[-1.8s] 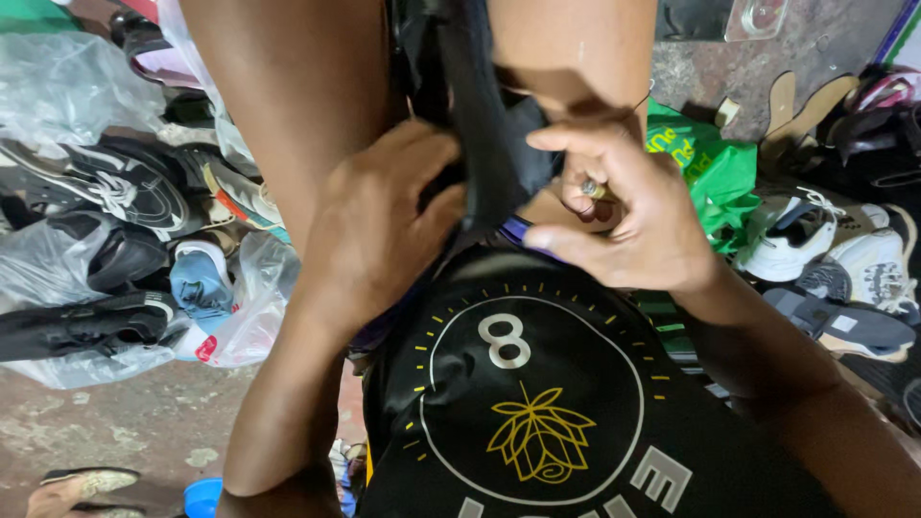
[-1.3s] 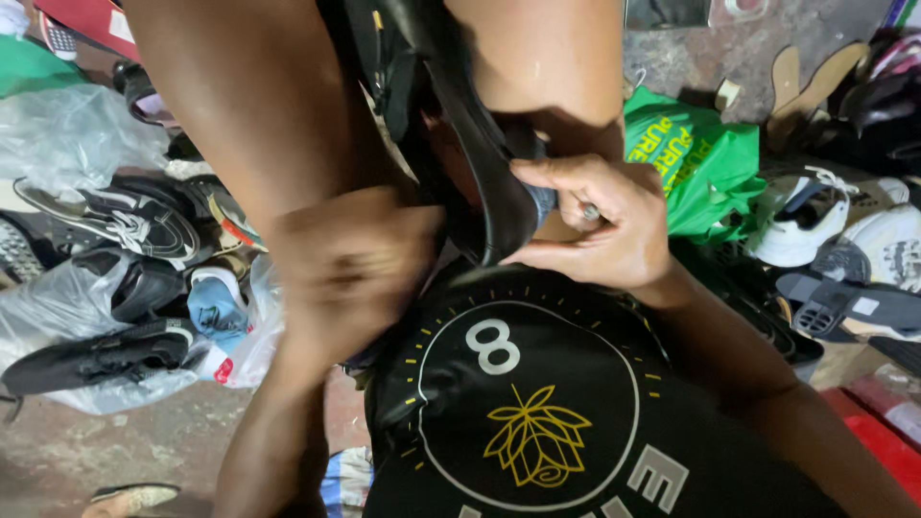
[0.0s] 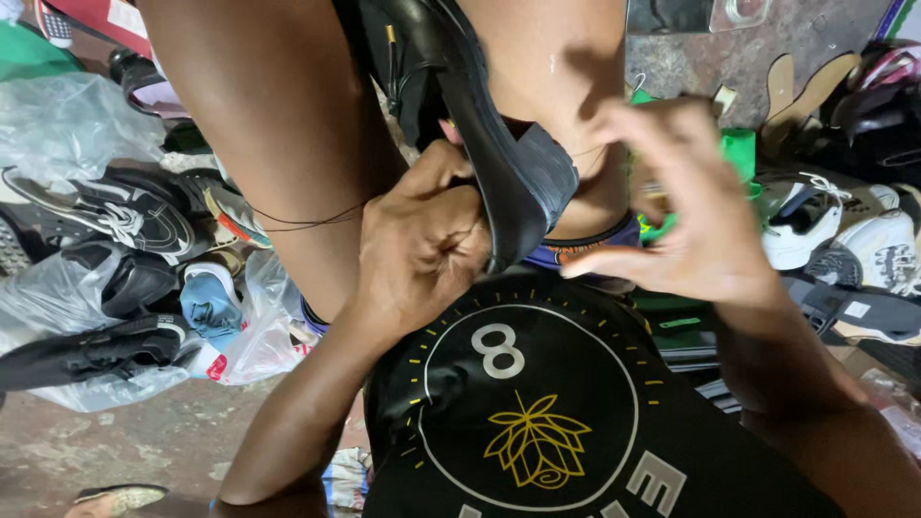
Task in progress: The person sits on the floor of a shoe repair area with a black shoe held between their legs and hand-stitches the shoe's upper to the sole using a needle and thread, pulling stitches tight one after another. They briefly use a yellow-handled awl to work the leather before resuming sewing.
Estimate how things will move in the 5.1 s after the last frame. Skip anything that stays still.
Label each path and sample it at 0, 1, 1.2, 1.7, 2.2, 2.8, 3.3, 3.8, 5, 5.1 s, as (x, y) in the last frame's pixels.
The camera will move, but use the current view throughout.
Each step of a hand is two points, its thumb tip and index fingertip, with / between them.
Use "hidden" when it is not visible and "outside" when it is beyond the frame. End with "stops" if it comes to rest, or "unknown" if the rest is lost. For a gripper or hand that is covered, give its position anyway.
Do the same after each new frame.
black heeled loafer: (468, 115) (444, 96) (454, 101) (451, 116) (449, 120) (456, 116) (458, 111) (450, 112) (442, 108) (441, 110)
yellow-handled stitching awl: (645, 194) (530, 173) (548, 179) (619, 144) (567, 229) (552, 219) (539, 221) (524, 221) (557, 204) (543, 212)
left hand: (474, 229)/(458, 241) (486, 240)/(491, 207) (488, 249)/(496, 230) (488, 240)/(481, 191) (459, 239)/(488, 175) (462, 236)/(465, 170) (446, 227)/(453, 150) (440, 229)/(454, 157) (413, 197)/(435, 206) (426, 197)/(439, 184)
right hand: (574, 255)/(580, 125) (480, 161)/(527, 184) (499, 168)/(539, 193) (619, 156)/(602, 159) (579, 234)/(547, 213) (604, 249)/(555, 211) (565, 215)/(544, 209) (527, 217)/(537, 211) (558, 211)/(554, 199) (548, 218)/(548, 207)

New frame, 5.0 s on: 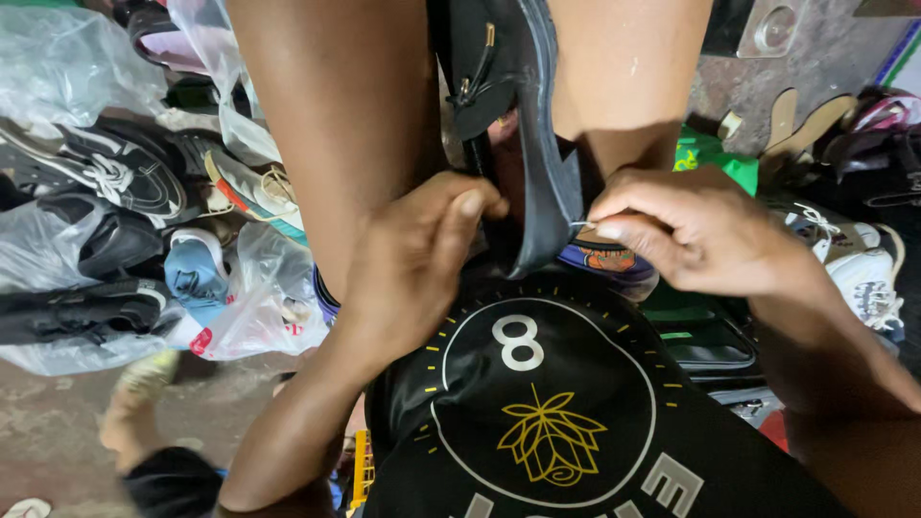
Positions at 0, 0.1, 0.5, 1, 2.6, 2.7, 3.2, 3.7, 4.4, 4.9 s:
black heeled loafer: (518, 115) (511, 116) (508, 119) (513, 120) (509, 108) (510, 112) (500, 116) (502, 98) (510, 118) (509, 159)
yellow-handled stitching awl: (604, 226) (591, 232) (576, 241) (580, 238) (615, 240) (616, 252) (587, 250) (599, 245) (616, 237) (589, 269)
dark sewing thread: hidden hidden hidden hidden (575, 188) (579, 211) (546, 248) (622, 173) (604, 159) (634, 181)
left hand: (473, 202)/(491, 213) (482, 203)/(495, 190) (499, 237)/(511, 222) (495, 236)/(506, 221) (543, 230)/(538, 206) (520, 230)/(527, 159) (560, 300)/(570, 154) (561, 294)/(543, 138) (498, 251)/(506, 209) (415, 273)/(392, 306)
right hand: (604, 232)/(601, 221) (596, 239)/(597, 228) (583, 259)/(589, 234) (585, 243)/(591, 232) (571, 263)/(599, 203) (579, 264)/(594, 239) (562, 276)/(572, 258) unknown

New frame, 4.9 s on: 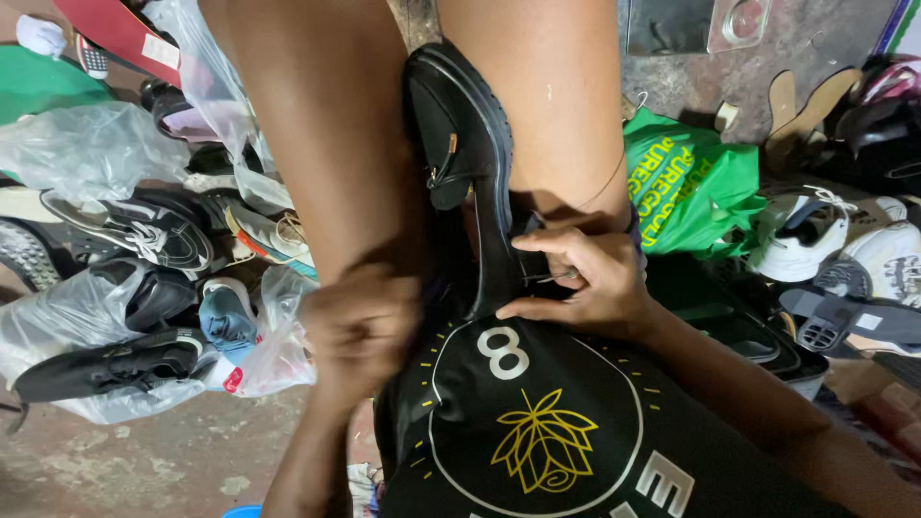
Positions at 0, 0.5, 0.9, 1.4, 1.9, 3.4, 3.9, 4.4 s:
black heeled loafer: (475, 180) (471, 175) (474, 180) (473, 186) (471, 189) (502, 153) (491, 144) (493, 141)
yellow-handled stitching awl: (566, 273) (571, 263) (638, 251) (624, 252) (571, 242) (632, 211) (577, 260) (571, 253)
dark sewing thread: (604, 184) (347, 280) (344, 284) (360, 283) (354, 286) (351, 283) (354, 265) (354, 265)
left hand: (399, 295)/(382, 329) (435, 281)/(435, 258) (486, 291)/(484, 276) (475, 297)/(482, 278) (498, 301)/(465, 311) (497, 264)/(484, 249) (504, 253)/(495, 241) (509, 250)/(505, 219)
right hand: (510, 311)/(526, 240) (516, 311)/(525, 229) (582, 312)/(573, 212) (612, 261)/(608, 270) (552, 257)/(564, 276) (633, 211)/(615, 191) (597, 264)/(566, 240) (597, 263)/(565, 242)

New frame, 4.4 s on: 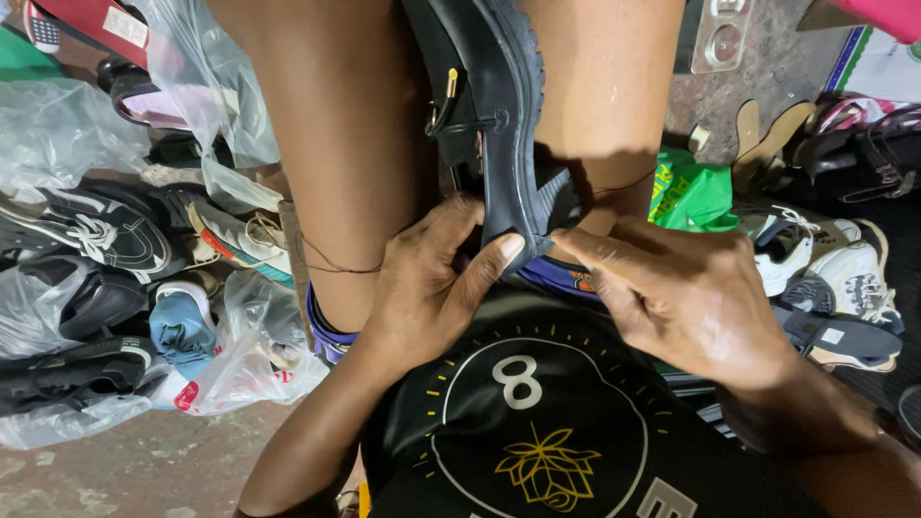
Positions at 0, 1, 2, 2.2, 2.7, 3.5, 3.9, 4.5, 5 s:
black heeled loafer: (499, 127) (501, 135) (496, 142) (502, 151) (489, 144) (494, 146) (491, 140) (488, 136) (479, 138)
yellow-handled stitching awl: (573, 250) (534, 244) (613, 222) (611, 224) (549, 246) (549, 242) (614, 206) (577, 267) (634, 253)
dark sewing thread: (338, 265) (338, 265) (333, 271) (323, 254) (331, 273) (328, 266) (565, 225) (539, 256) (550, 249)
left hand: (512, 244)/(508, 211) (493, 273)/(478, 204) (448, 306)/(435, 266) (421, 295)/(406, 293) (473, 244)/(479, 230) (483, 252)/(487, 242) (467, 236)/(460, 216) (533, 251)/(532, 232) (528, 277)/(548, 192)
right hand: (599, 261)/(567, 238) (546, 250)/(526, 234) (585, 239)/(580, 225) (582, 243)/(575, 231) (557, 261)/(556, 241) (550, 243)/(576, 219) (593, 223)/(639, 195) (556, 300)/(569, 239) (587, 282)/(587, 271)

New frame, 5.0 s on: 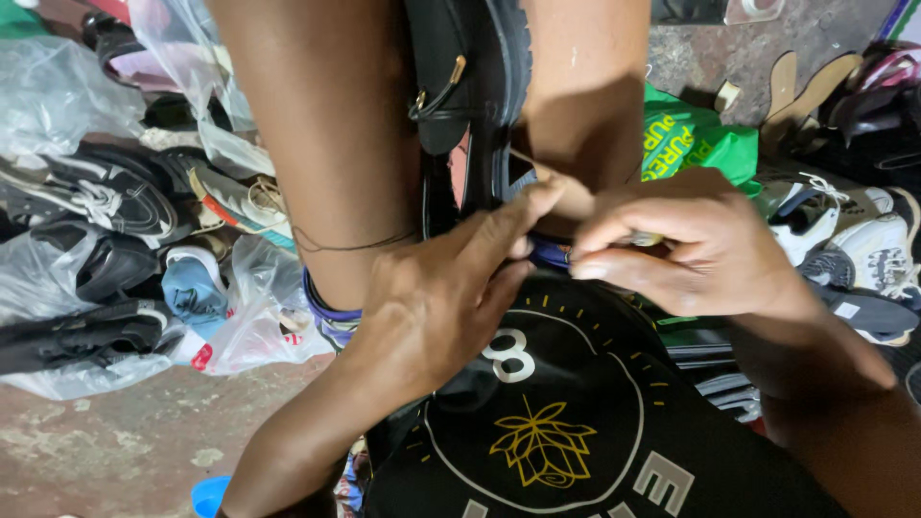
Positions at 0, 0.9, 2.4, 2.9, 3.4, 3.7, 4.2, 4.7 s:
yellow-handled stitching awl: (633, 240) (551, 224) (560, 148) (574, 190) (589, 236) (532, 236) (555, 229) (635, 235)
dark sewing thread: (547, 230) (362, 243) (352, 244) (353, 244) (322, 249) (601, 156) (618, 148) (569, 199)
left hand: (520, 264)/(540, 178) (529, 279)/(483, 159) (530, 287)/(505, 161) (531, 277)/(491, 159) (423, 245)/(419, 207) (368, 248)/(324, 304) (450, 234)/(454, 202) (482, 250)/(470, 234)
right hand: (582, 269)/(583, 258) (522, 220)/(522, 213) (611, 156)/(603, 153) (638, 215)/(619, 186) (534, 274)/(549, 202) (465, 262)/(496, 195) (493, 271)/(516, 192) (568, 294)/(568, 172)

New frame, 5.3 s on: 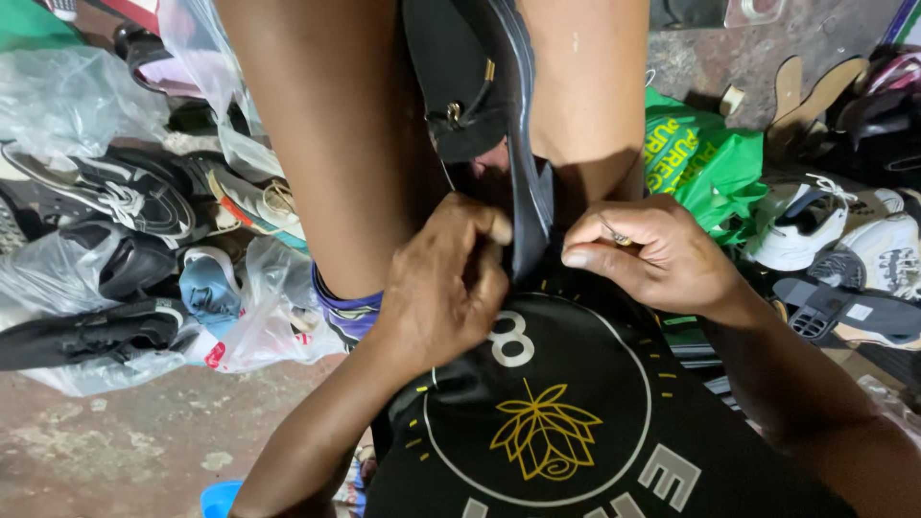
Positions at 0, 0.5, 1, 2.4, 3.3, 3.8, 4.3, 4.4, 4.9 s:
black heeled loafer: (489, 132) (490, 144) (493, 129) (490, 142) (495, 146) (501, 147) (503, 141) stops
yellow-handled stitching awl: (616, 236) (624, 233) (594, 192) (560, 246) (552, 239) (565, 234) (580, 229) stops
dark sewing thread: (590, 209) (590, 221) (601, 169) (613, 173) hidden hidden (333, 256) (297, 245) (321, 241)
left hand: (492, 249)/(491, 231) (512, 264)/(492, 263) (517, 268)/(487, 266) (498, 247)/(493, 234) (482, 261)/(506, 195) (479, 253)/(502, 201) (294, 229)/(274, 227) (326, 228)/(288, 205) (445, 262)/(436, 262)
right hand: (575, 252)/(576, 251) (635, 194)/(617, 221) (545, 185)/(564, 210) (582, 255)/(553, 229) (582, 257)/(548, 232) (529, 247)/(529, 237) (560, 240)/(564, 229) stops

